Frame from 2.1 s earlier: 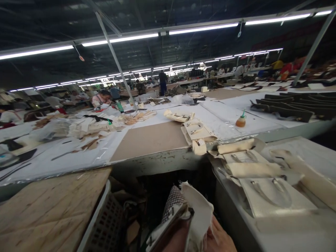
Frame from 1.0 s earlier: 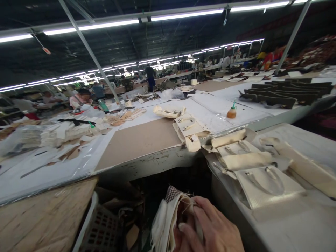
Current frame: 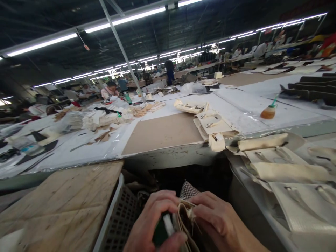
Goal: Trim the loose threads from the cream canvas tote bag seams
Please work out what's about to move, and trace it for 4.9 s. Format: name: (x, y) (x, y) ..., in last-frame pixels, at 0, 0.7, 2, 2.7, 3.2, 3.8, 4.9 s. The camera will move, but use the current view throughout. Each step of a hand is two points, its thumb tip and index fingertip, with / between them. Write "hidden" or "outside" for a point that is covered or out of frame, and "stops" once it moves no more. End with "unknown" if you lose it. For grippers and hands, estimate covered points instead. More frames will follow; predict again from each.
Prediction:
cream canvas tote bag: (188, 228) (188, 232) (191, 218) (194, 218) (198, 220) (215, 241) (203, 233)
green thread snips: (164, 228) (173, 212) (176, 200) (178, 199) (179, 196) hidden hidden
left hand: (181, 237)/(179, 220) (188, 219)/(194, 214) (185, 197)/(187, 206) (187, 196)/(188, 205) (189, 194)/(188, 196) (196, 196)/(203, 200) (198, 195)/(202, 205)
right hand: (193, 216)/(190, 223) (195, 210)/(185, 210) (201, 207)/(195, 200) (201, 208)/(197, 202) (201, 205)/(198, 202) outside/(229, 231) (215, 229)/(203, 204)

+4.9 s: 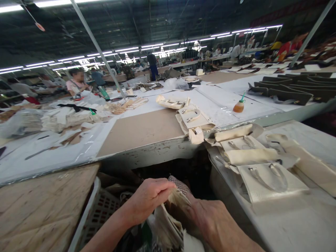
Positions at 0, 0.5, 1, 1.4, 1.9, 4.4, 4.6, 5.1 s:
cream canvas tote bag: (176, 224) (172, 220) (172, 219) (171, 220) (172, 219) (165, 225) outside outside
left hand: (173, 189)/(177, 197) (172, 191)/(181, 198) (169, 192)/(179, 195) (170, 192)/(179, 196) (171, 193)/(179, 197) (162, 207)/(165, 212) (160, 234)/(161, 228) (149, 250)/(154, 242)
right hand: (188, 217)/(177, 196) (183, 203)/(178, 204) (189, 198)/(184, 198) (191, 198)/(185, 199) (190, 196)/(187, 202) (174, 217)/(168, 222) (176, 234)/(163, 219) (171, 246)/(159, 230)

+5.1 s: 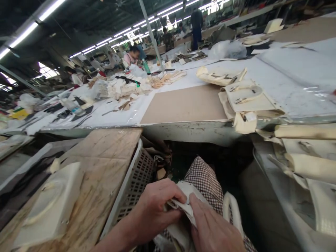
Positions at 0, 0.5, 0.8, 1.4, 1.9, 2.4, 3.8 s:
cream canvas tote bag: (184, 218) (184, 217) (191, 208) (195, 214) (196, 212) (198, 210) (196, 214)
left hand: (178, 210)/(184, 208) (177, 200)/(183, 199) (185, 198)/(192, 190) (195, 195)/(203, 197) (205, 189)/(210, 195) (197, 188)/(200, 196) (195, 191)/(200, 200)
right hand: (198, 217)/(188, 199) (197, 213)/(187, 193) (202, 200)/(191, 183) (203, 200)/(190, 184) (206, 195)/(197, 196) (208, 197)/(194, 180) (207, 206)/(194, 201)

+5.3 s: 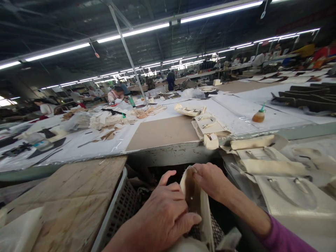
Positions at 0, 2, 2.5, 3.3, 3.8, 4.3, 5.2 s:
cream canvas tote bag: (197, 217) (199, 208) (194, 209) (187, 214) (183, 218) (182, 219) (188, 210)
green thread snips: hidden (180, 206) (178, 204) (170, 202) (165, 206) (160, 211) hidden
left hand: (197, 214)/(184, 226) (180, 213)/(190, 208) (177, 213)/(187, 211) (175, 212)/(181, 211) (176, 216)/(178, 209) (172, 213)/(176, 215) (181, 194)/(181, 202)
right hand: (198, 170)/(196, 177) (206, 188)/(199, 180) (200, 188)/(193, 189) (203, 199)/(200, 202) (195, 190)/(195, 195) stops

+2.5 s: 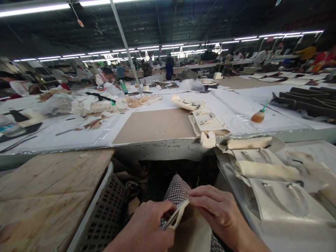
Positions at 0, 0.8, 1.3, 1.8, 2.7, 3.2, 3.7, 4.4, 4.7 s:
cream canvas tote bag: (188, 231) (179, 236) (173, 242) (173, 244) (180, 231) (186, 224) (189, 224) (181, 224) (176, 223)
green thread snips: (168, 221) (159, 218) (151, 225) (144, 231) hidden hidden hidden hidden hidden
left hand: (166, 234)/(179, 229) (163, 233)/(171, 230) (165, 241)/(168, 229) (159, 234)/(164, 235) (172, 208)/(171, 218) (177, 202)/(182, 210) (181, 203)/(187, 207) (186, 203)/(185, 205) (185, 201)/(183, 202)
right hand: (197, 203)/(188, 204) (199, 217)/(196, 223) (190, 204)/(189, 210) (188, 204)/(187, 210) (189, 203)/(187, 211) (197, 206)/(193, 210) (196, 211)/(194, 201) (194, 209)/(195, 203) (198, 216)/(195, 205)

